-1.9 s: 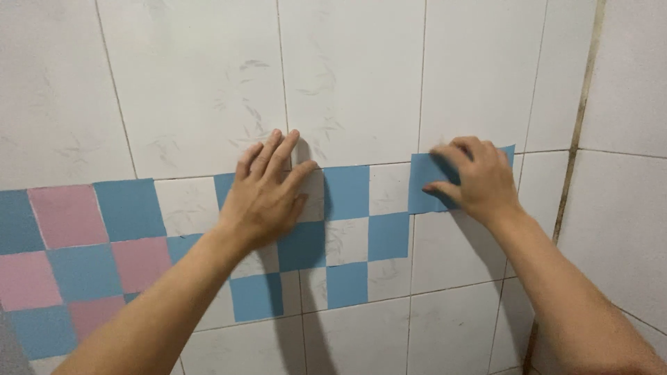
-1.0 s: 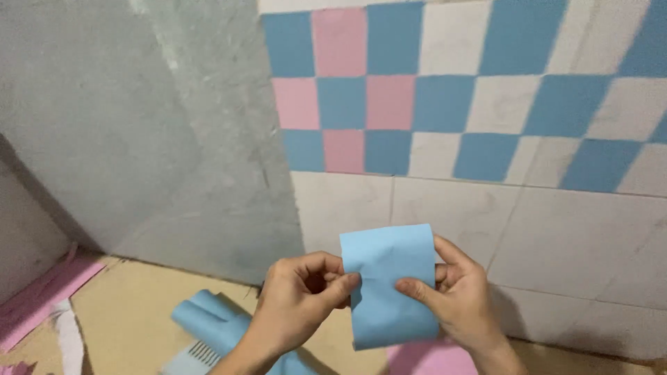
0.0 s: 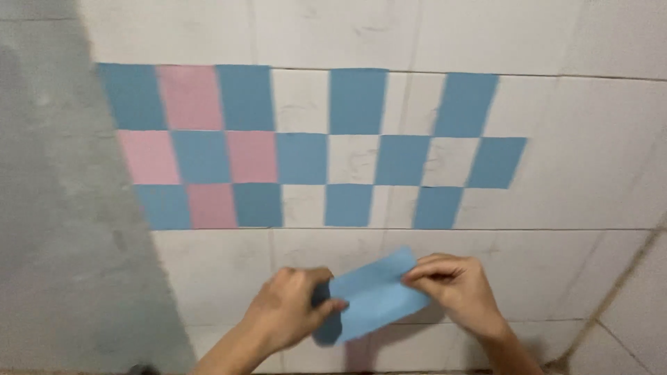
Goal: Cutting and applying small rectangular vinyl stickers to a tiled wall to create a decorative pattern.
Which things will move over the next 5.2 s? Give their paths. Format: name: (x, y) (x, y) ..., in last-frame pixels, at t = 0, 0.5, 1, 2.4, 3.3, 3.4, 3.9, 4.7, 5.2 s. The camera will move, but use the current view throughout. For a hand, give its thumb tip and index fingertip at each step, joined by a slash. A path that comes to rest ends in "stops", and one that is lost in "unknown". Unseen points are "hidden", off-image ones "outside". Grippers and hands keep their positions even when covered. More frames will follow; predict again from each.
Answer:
blue vinyl sticker piece: (370, 297) (462, 217) (402, 277) outside outside outside outside outside outside
left hand: (337, 306)/(326, 302) (421, 209)/(424, 197) (357, 284)/(352, 281) outside outside outside outside outside outside
right hand: (411, 284)/(406, 278) (492, 222)/(500, 212) (448, 270)/(461, 238) outside/(270, 356) outside outside/(254, 372) outside outside outside

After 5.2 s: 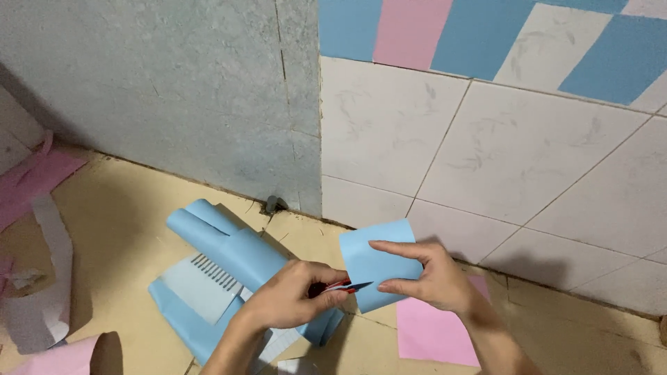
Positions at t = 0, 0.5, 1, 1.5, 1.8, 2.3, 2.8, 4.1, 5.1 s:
blue vinyl sticker piece: (381, 265) (379, 263) (374, 256) (374, 255) (375, 253) (372, 254) (371, 255) (363, 257) (355, 253)
left hand: (342, 298)/(346, 297) (341, 299)/(347, 296) (337, 291)/(342, 292) (335, 292)/(343, 290) (337, 293)/(345, 288) (337, 292)/(344, 290) (336, 292)/(343, 295) (348, 289)/(347, 286) (345, 287)/(343, 278)
right hand: (386, 291)/(373, 249) (384, 291)/(372, 250) (384, 283)/(381, 242) (384, 282)/(380, 241) (384, 281)/(382, 237) (382, 282)/(379, 239) (381, 284)/(378, 241) (372, 288)/(369, 243) (376, 284)/(375, 242)

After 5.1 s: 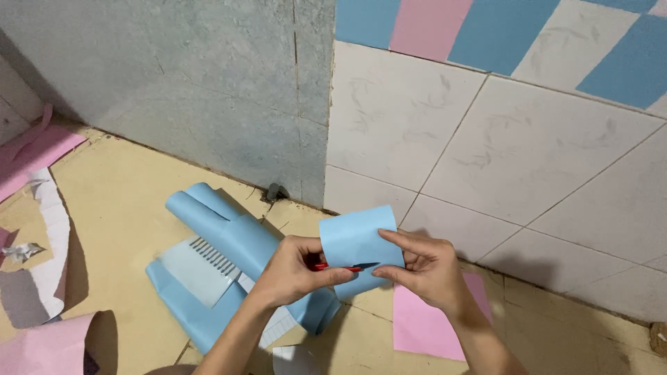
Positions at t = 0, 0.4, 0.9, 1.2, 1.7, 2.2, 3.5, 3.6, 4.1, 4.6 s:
blue vinyl sticker piece: (361, 245) (359, 243) (358, 243) (358, 243) (353, 244) (350, 244) (347, 253) (348, 253) (375, 271) (382, 267)
red thread snips: (348, 268) (349, 267) (350, 268) (352, 267) (362, 270) (367, 272) (300, 233) (306, 239) (333, 269) (320, 258)
blue vinyl offcut with white backing: hidden hidden hidden hidden hidden hidden (357, 305) (360, 302) (383, 318) (383, 318)
left hand: (349, 278)/(347, 269) (351, 277)/(345, 239) (351, 278)/(338, 239) (354, 275)/(340, 237) (357, 279)/(339, 238) (361, 281)/(342, 237) (327, 254)/(327, 232) (334, 258)/(329, 256) (356, 277)/(338, 281) (351, 255)/(350, 263)
right hand: (379, 277)/(381, 235) (379, 277)/(379, 236) (377, 277)/(381, 236) (376, 279)/(380, 237) (371, 284)/(372, 241) (371, 284)/(368, 242) (377, 299)/(365, 255) (378, 297)/(368, 258) (379, 263)/(372, 254) (409, 233)/(397, 233)

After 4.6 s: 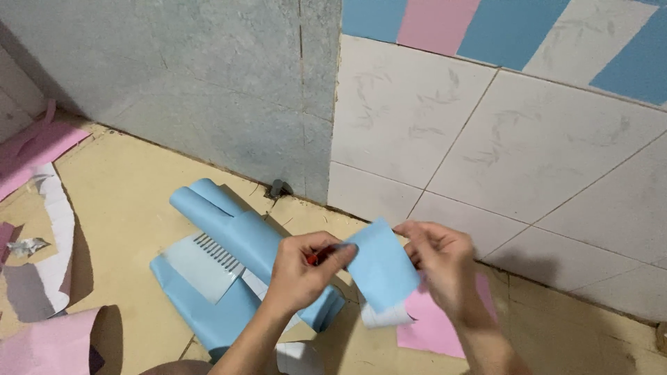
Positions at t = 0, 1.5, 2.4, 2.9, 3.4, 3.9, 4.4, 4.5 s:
blue vinyl sticker piece: (382, 265) (374, 272) (380, 267) (401, 281) (396, 285) (394, 284) stops
red thread snips: (321, 255) (326, 263) (314, 255) (349, 259) stops
left hand: (352, 253)/(350, 261) (358, 261)/(348, 273) (343, 255)/(347, 246) (348, 266)/(355, 265) (348, 278)/(349, 278) stops
right hand: (409, 231)/(398, 231) (394, 252)/(404, 207) (397, 279)/(388, 250) (391, 273)/(387, 253) (388, 282)/(379, 266) (385, 279)/(379, 260) (381, 282)/(373, 264) (380, 282)/(373, 264)

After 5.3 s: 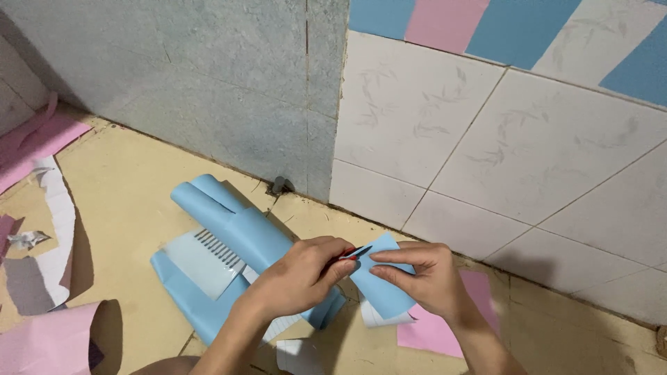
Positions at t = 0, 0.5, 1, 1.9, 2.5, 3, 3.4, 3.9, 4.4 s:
blue vinyl sticker piece: (381, 276) (381, 275) (379, 274) (381, 275) (375, 228) (383, 256) (395, 250) (410, 232) (434, 233)
red thread snips: (354, 253) (355, 251) (356, 247) (328, 240) (318, 245) (320, 249) (315, 250) (335, 263) (362, 237)
left hand: (352, 263)/(348, 270) (355, 262)/(355, 263) (355, 257)/(356, 257) (348, 247)/(348, 241) (341, 240)/(338, 246) (350, 251)/(348, 250) (352, 249)/(352, 251) (366, 250)/(371, 249) (365, 247)/(374, 246)
right hand: (377, 275)/(372, 259) (375, 277)/(372, 257) (373, 275)/(373, 251) (380, 277)/(382, 261) (393, 254)/(403, 195) (405, 274)/(397, 243) (432, 259)/(427, 214) (423, 240)/(444, 212) (415, 248)/(439, 213)

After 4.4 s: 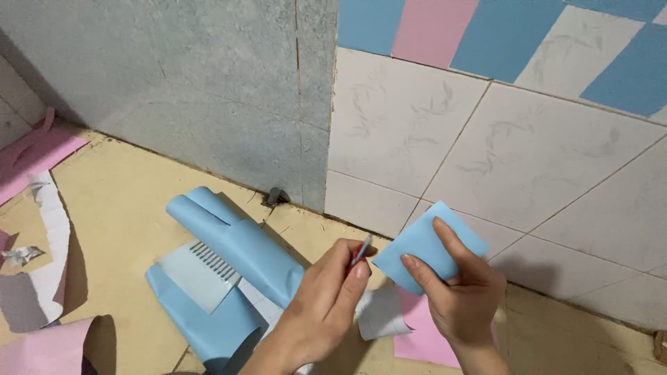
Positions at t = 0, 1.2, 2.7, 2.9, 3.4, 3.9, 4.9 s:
blue vinyl sticker piece: (429, 248) (384, 283) (377, 259) (385, 256) (577, 215) outside outside
red thread snips: (359, 253) (323, 256) (319, 257) (325, 263) (500, 240) outside outside
left hand: (362, 264)/(371, 261) (357, 261)/(352, 263) (352, 253)/(343, 264) (357, 265)/(346, 273) (531, 254)/(519, 252) outside outside
right hand: (411, 264)/(434, 228) (379, 308)/(384, 236) (390, 270)/(380, 254) (403, 253)/(400, 249) (590, 226)/(607, 200) outside outside

